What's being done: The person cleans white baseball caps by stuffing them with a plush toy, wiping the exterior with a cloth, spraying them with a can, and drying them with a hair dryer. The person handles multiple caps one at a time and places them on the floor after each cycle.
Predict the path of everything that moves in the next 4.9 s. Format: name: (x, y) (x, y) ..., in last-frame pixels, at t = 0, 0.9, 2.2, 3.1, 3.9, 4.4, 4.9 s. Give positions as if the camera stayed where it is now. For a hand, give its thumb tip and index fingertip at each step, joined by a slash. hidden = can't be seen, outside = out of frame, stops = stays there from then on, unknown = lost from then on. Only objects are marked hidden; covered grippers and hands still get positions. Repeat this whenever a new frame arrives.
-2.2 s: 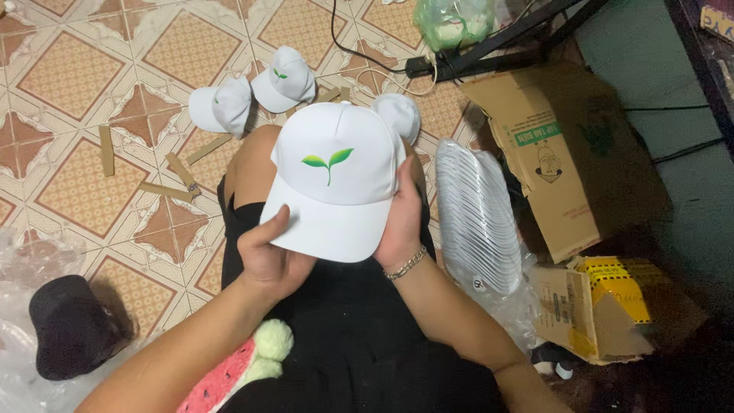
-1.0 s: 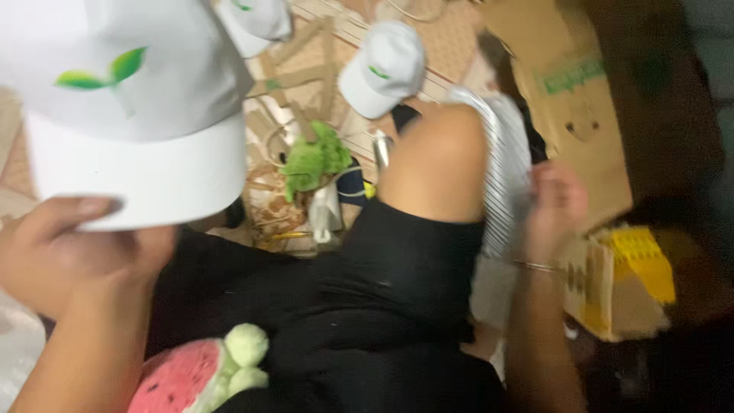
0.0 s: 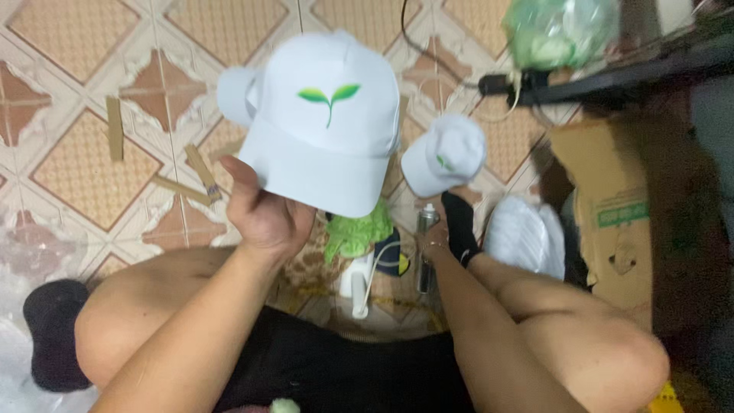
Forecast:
white cap with green sprout logo: (325, 120) (313, 106) (323, 160) (329, 160) (342, 173) (359, 165) (373, 176)
silver spray can: (427, 250) (491, 188) (454, 263) (436, 244) (471, 258) (457, 252) (453, 259)
left hand: (223, 157)/(290, 112) (310, 132)/(316, 110) (298, 211)/(302, 161) (301, 214)/(305, 163) (312, 226)/(321, 171) (333, 226)/(345, 196) (359, 245)/(357, 215)
right hand: (414, 229)/(441, 220) (531, 155)/(544, 99) (472, 212)/(520, 159) (411, 236)/(433, 201) (423, 230)/(461, 195) (437, 228)/(476, 186) (419, 240)/(450, 201)

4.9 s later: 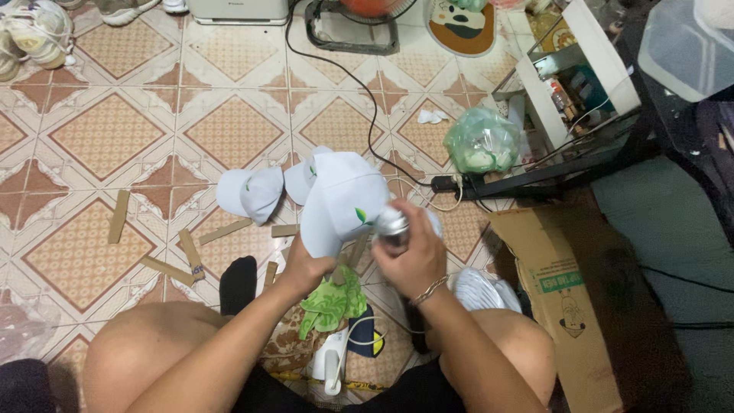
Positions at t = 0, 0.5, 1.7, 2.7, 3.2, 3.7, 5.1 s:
white cap with green sprout logo: (342, 204) (340, 202) (289, 200) (372, 162) (363, 156) stops
white cap with green sprout logo: (390, 231) (390, 231) (390, 231) (390, 231) (394, 211) (402, 224) (437, 181)
silver spray can: (393, 232) (382, 232) (390, 322) (399, 321) stops
left hand: (331, 260)/(330, 239) (338, 258)/(332, 245) (280, 224)/(281, 219) (323, 241)/(310, 220) (327, 243)/(330, 229) (343, 246)/(344, 230) (353, 246)/(355, 234)
right hand: (375, 239)/(392, 202) (367, 244)/(380, 207) (377, 304)/(386, 270) (404, 167)/(394, 161) (404, 211)/(422, 202) (405, 245)/(423, 230) (456, 206)/(461, 199)

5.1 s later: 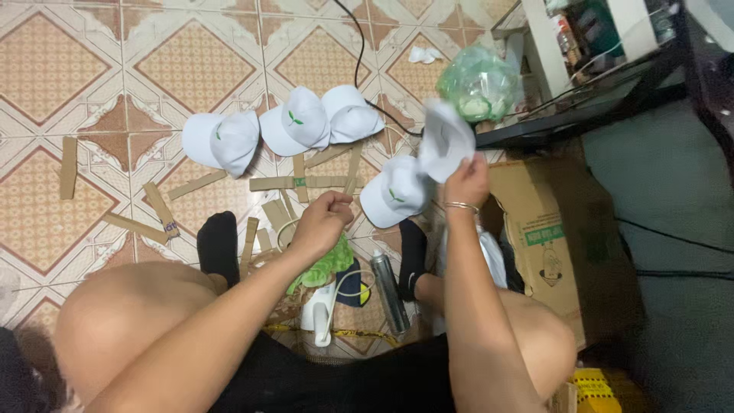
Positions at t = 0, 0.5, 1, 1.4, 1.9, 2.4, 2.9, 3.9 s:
white cap with green sprout logo: (445, 140) (405, 243) (415, 295) (457, 276) (401, 187) (372, 394) outside outside
watermelon plush toy: outside outside outside outside (250, 410) (458, 368) (388, 303) (398, 277)
left hand: (350, 213)/(352, 198) (394, 240)/(387, 207) (345, 209)/(350, 217) (350, 222)/(327, 218) (333, 145)/(326, 120) (288, 339)/(277, 304) (315, 386)/(317, 377) (320, 399)/(318, 391)
right hand: (459, 164)/(464, 156) (422, 283)/(436, 252) (449, 318)/(455, 287) (436, 301)/(457, 275) outside outside/(459, 343) (370, 377)/(422, 335) (352, 383)/(344, 374)

